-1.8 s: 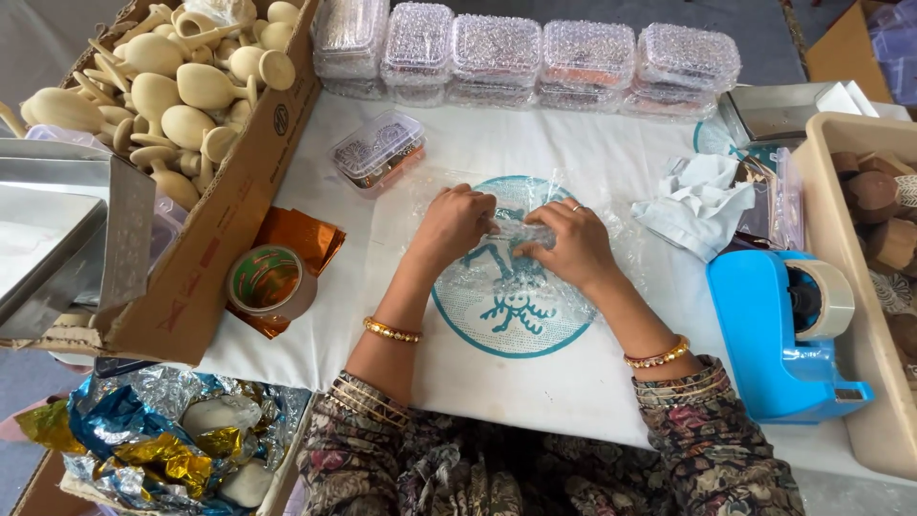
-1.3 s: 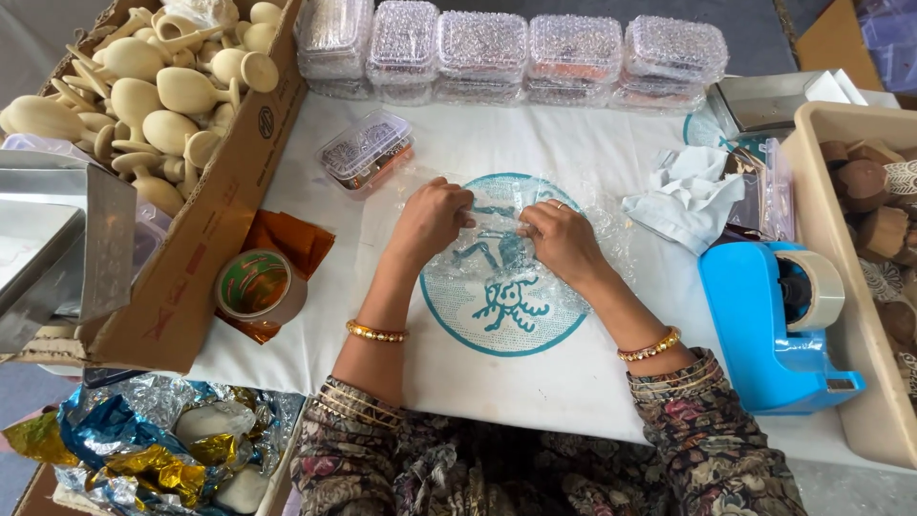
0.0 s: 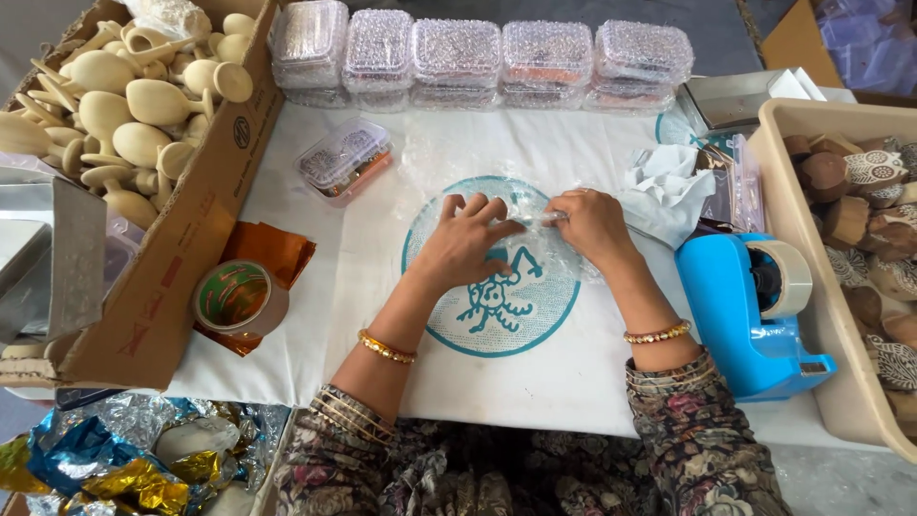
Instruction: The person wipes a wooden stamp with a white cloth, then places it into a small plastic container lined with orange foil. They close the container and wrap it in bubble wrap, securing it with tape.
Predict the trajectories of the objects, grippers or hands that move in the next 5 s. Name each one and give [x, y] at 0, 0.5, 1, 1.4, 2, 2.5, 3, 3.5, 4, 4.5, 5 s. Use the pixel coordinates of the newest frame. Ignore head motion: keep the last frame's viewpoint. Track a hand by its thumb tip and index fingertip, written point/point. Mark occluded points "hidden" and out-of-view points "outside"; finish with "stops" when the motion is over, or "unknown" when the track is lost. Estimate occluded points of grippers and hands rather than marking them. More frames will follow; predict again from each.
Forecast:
clear bubble wrap sheet: [502, 215] [509, 218] [490, 245] [502, 258] [495, 250] [507, 233] [494, 243] [493, 266] [491, 263] stops
small plastic container with orange foil: [345, 159] [345, 159] [345, 159] [345, 159] [345, 159] [345, 159] [323, 166] [335, 196] [432, 204] [558, 191] [460, 196]
left hand: [507, 265]/[516, 230] [484, 251]/[484, 248] [464, 318]/[469, 310] [479, 362]/[484, 326] [481, 288]/[480, 242] [481, 303]/[477, 246] [486, 305]/[483, 253] [483, 304]/[471, 254] [478, 300]/[481, 252] [502, 305]/[506, 263] [499, 319]/[502, 265]
right hand: [551, 220]/[549, 213] [536, 234]/[536, 197] [516, 217]/[525, 178] [467, 253]/[460, 209] [449, 192]/[435, 167] [359, 206]/[283, 157] [334, 175]/[280, 166] [345, 234]/[261, 176] [441, 246]/[386, 179] [564, 230]/[527, 162] [463, 234]/[433, 162]

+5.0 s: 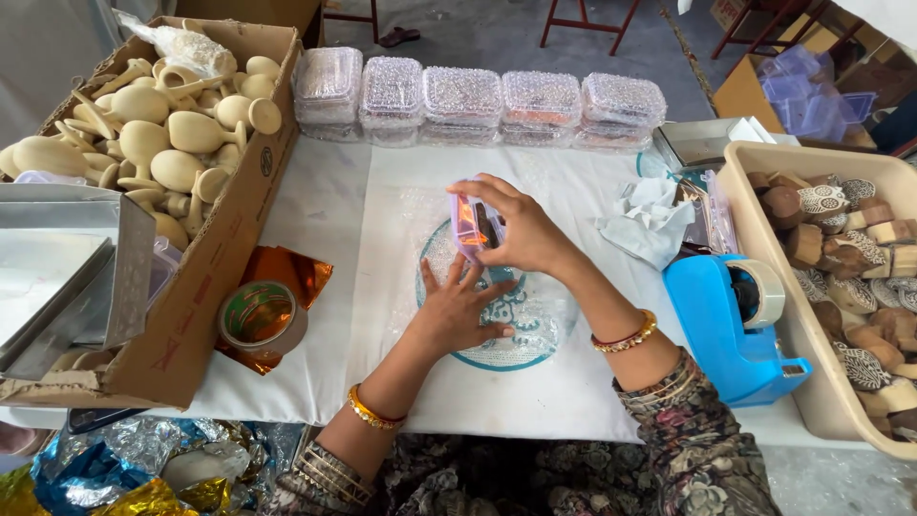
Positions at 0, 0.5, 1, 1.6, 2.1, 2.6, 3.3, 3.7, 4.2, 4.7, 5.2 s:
small plastic container with orange foil: [476, 222] [504, 228] [516, 232] [519, 262] [507, 258] [493, 258] [488, 262] [496, 256] [507, 247] [514, 230] [513, 222]
left hand: [514, 338]/[512, 287] [482, 279]/[479, 268] [517, 282]/[508, 192] [501, 298]/[539, 233] [455, 320]/[465, 233] [448, 299]/[452, 252] [457, 290]/[450, 251] [465, 292]/[468, 227] [463, 271]/[465, 206] [473, 227]/[482, 201] [471, 226]/[476, 205]
right hand: [480, 257]/[454, 190] [498, 257]/[499, 187] [510, 283]/[543, 187] [552, 324]/[557, 268] [562, 317]/[561, 265] [508, 297]/[487, 239] [499, 300]/[478, 243] [499, 271]/[500, 223] [520, 247]/[518, 216] [521, 257]/[541, 190] [540, 232]/[545, 198]

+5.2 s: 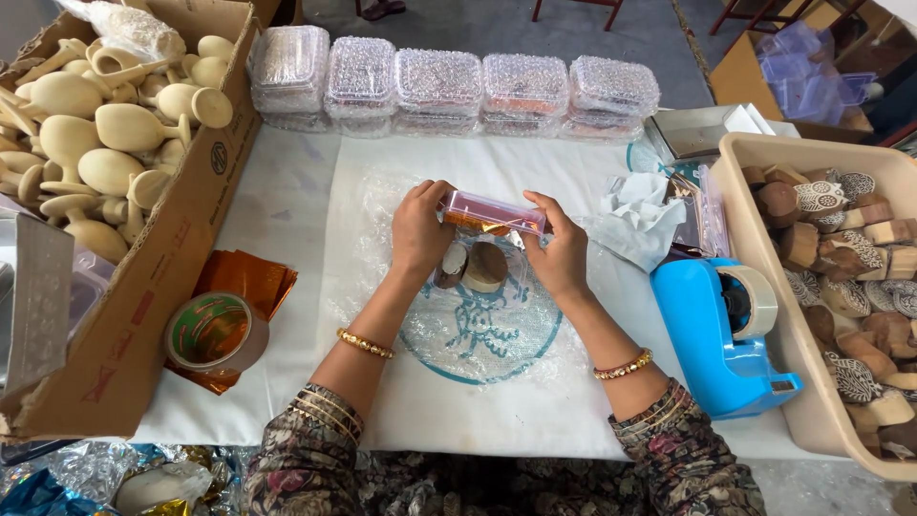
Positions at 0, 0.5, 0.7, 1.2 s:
small plastic container with orange foil: [493, 216] [484, 257] [479, 265] [472, 263]
left hand: [449, 220]/[454, 198] [434, 268]/[466, 218] [430, 276]/[456, 246] [442, 274]/[446, 245]
right hand: [521, 227]/[527, 191] [497, 283]/[490, 229] [491, 317]/[476, 253] [475, 315]/[470, 241]

